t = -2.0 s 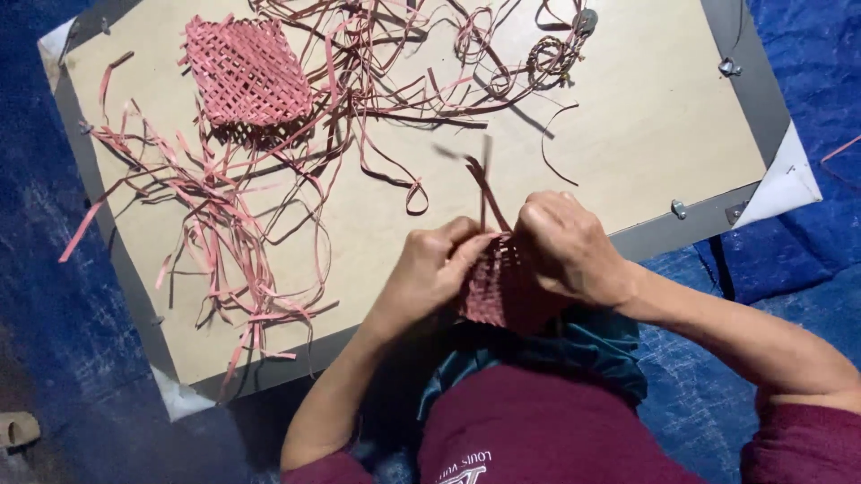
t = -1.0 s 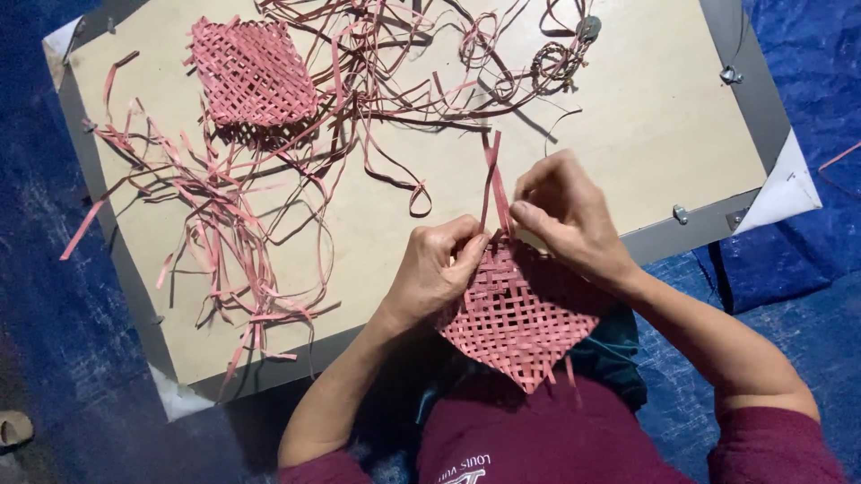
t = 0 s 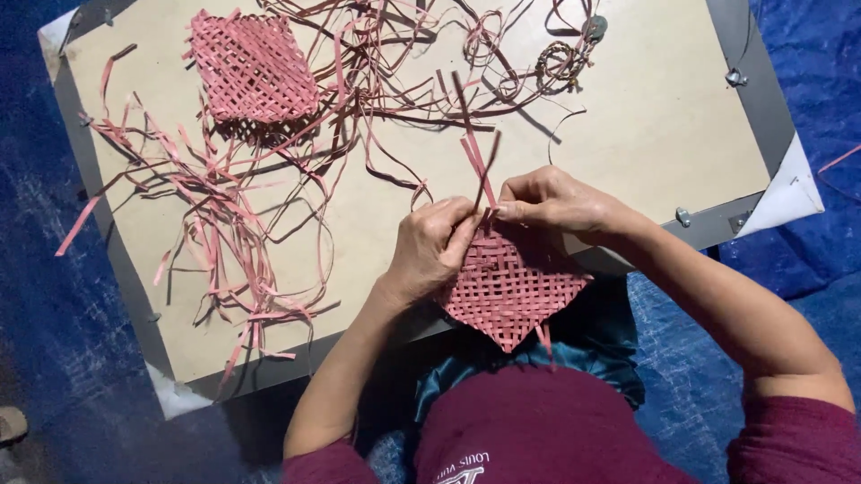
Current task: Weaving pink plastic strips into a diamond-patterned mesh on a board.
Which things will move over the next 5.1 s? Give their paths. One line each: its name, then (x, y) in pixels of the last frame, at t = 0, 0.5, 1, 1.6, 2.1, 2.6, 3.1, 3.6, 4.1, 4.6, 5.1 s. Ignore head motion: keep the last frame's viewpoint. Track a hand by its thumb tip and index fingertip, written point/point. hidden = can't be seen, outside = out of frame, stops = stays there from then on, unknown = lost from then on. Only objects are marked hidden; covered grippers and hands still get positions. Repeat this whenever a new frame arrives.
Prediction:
left hand: (474, 214)/(477, 224) (478, 225)/(476, 194) (482, 231)/(483, 205) (483, 225)/(483, 211) (484, 224)/(484, 210) (487, 224)/(487, 209) (489, 226)/(490, 208) (507, 215)/(499, 203) (501, 208)/(503, 208) (508, 213)/(504, 212) (504, 215)/(493, 198)
right hand: (493, 209)/(510, 222) (514, 213)/(513, 204) (512, 204)/(513, 197) (520, 183)/(509, 180) (505, 201)/(497, 183) (513, 202)/(503, 180) (497, 205)/(513, 183) (497, 202)/(520, 185) (503, 198)/(527, 177) (510, 201)/(513, 178) (509, 204)/(515, 183)

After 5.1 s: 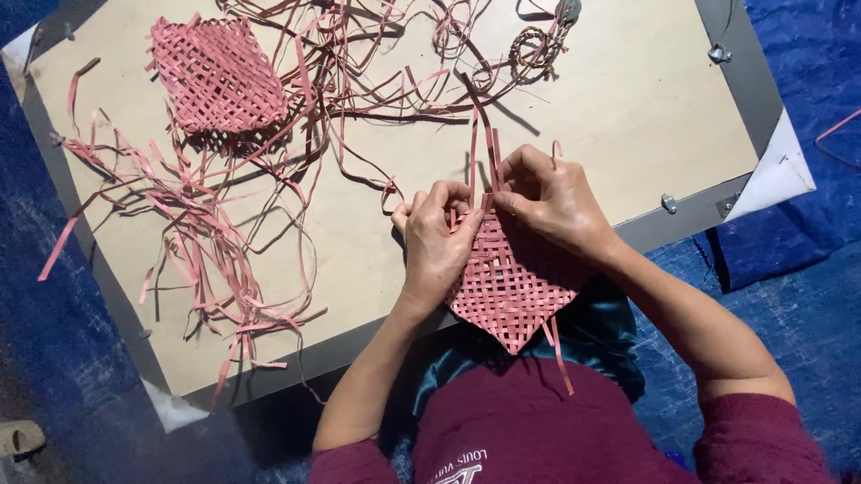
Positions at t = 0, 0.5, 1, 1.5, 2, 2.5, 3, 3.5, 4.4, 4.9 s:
left hand: (484, 213)/(471, 196) (478, 210)/(471, 204) (477, 210)/(477, 208) (469, 210)/(478, 218) (466, 205)/(471, 222) (483, 202)/(476, 222) (488, 204)/(483, 217) (476, 198)/(483, 205) (476, 208)/(474, 207) (473, 211)/(466, 214)
right hand: (487, 202)/(492, 180) (496, 205)/(483, 164) (492, 190)/(484, 192) (510, 218)/(493, 214) (505, 223)/(484, 222) (490, 196)/(489, 181) (496, 188)/(492, 188) (508, 203)/(501, 202) (576, 344)/(606, 298) (562, 350)/(562, 321)

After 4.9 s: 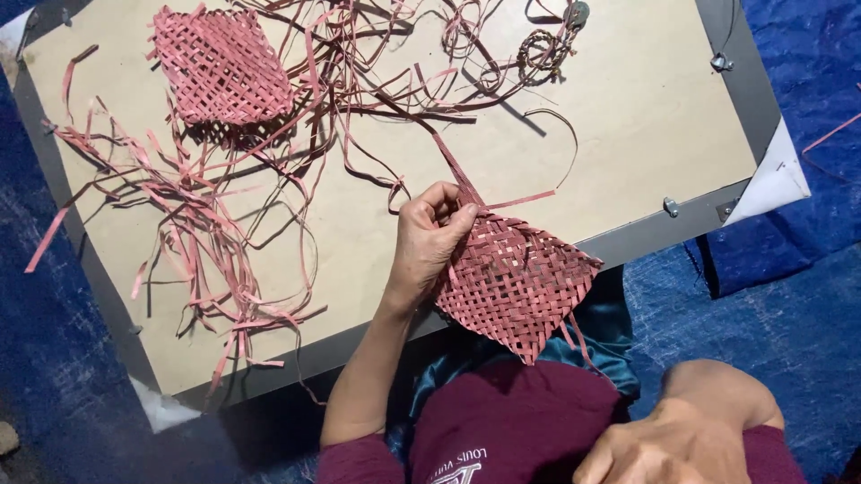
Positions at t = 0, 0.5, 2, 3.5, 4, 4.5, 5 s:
pink woven mesh with loose strip ends: (514, 282) (526, 304) (537, 310) (550, 310) (544, 304) stops
left hand: (479, 208)/(472, 211) (493, 223)/(483, 223) (503, 241)/(502, 238) (511, 256)/(518, 226) stops
right hand: (566, 346)/(567, 318) (525, 211)/(518, 211) (522, 255)/(521, 272) (517, 211)/(516, 204) (514, 223)/(511, 218) (519, 236)/(525, 240) (511, 228)/(527, 251)

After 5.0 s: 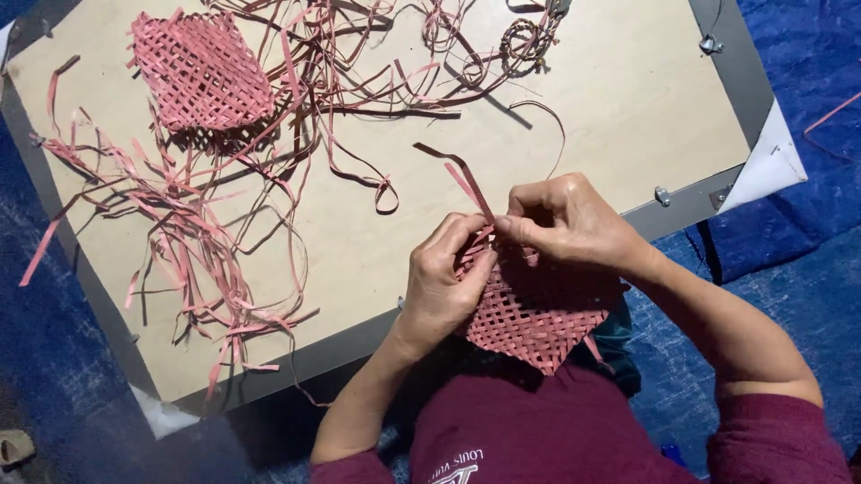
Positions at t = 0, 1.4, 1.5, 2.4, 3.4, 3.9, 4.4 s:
pink woven mesh with loose strip ends: (531, 302) (514, 322) (511, 326) (536, 320) (508, 298) (505, 289) (510, 271)
left hand: (493, 251)/(497, 223) (490, 256)/(497, 249) (489, 253)/(496, 246) (479, 257)/(490, 216) (471, 227)/(476, 238) (468, 231)/(471, 242) (488, 242)/(477, 235)
right hand: (496, 227)/(514, 248) (498, 256)/(500, 249) (507, 267)/(499, 253) (509, 227)/(525, 256) (527, 266)/(527, 248) (500, 280)/(505, 285) (493, 285)/(491, 273)

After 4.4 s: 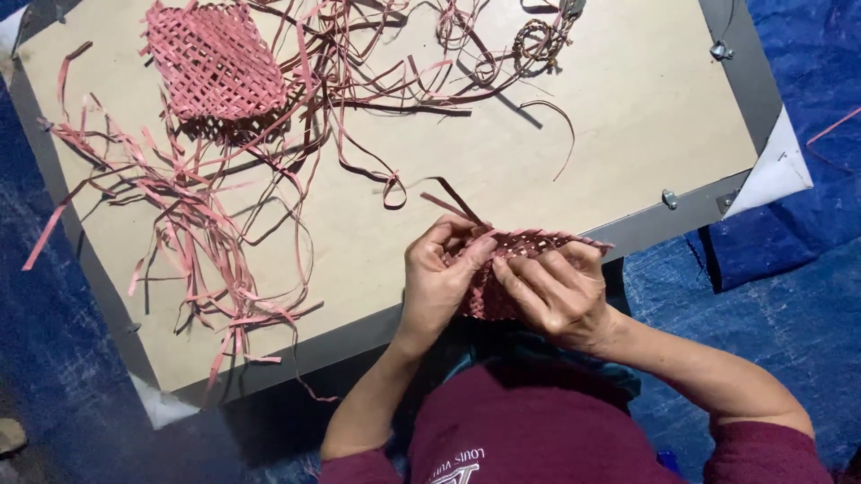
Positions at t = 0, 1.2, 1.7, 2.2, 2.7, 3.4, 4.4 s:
pink woven mesh with loose strip ends: (518, 269) (550, 306) (553, 310) (533, 303) (537, 308) (544, 313) (540, 305)
left hand: (496, 240)/(485, 232) (515, 248)/(515, 240) (512, 249)/(508, 246) (498, 241)/(494, 240) (507, 266)/(516, 236) (511, 265)/(519, 227) (501, 255)/(509, 235)
right hand: (502, 281)/(499, 270) (504, 235)/(493, 235) (518, 217)/(509, 223) (515, 254)/(505, 243) (554, 270)/(526, 257) (530, 251)/(536, 252) (543, 232)/(523, 242)

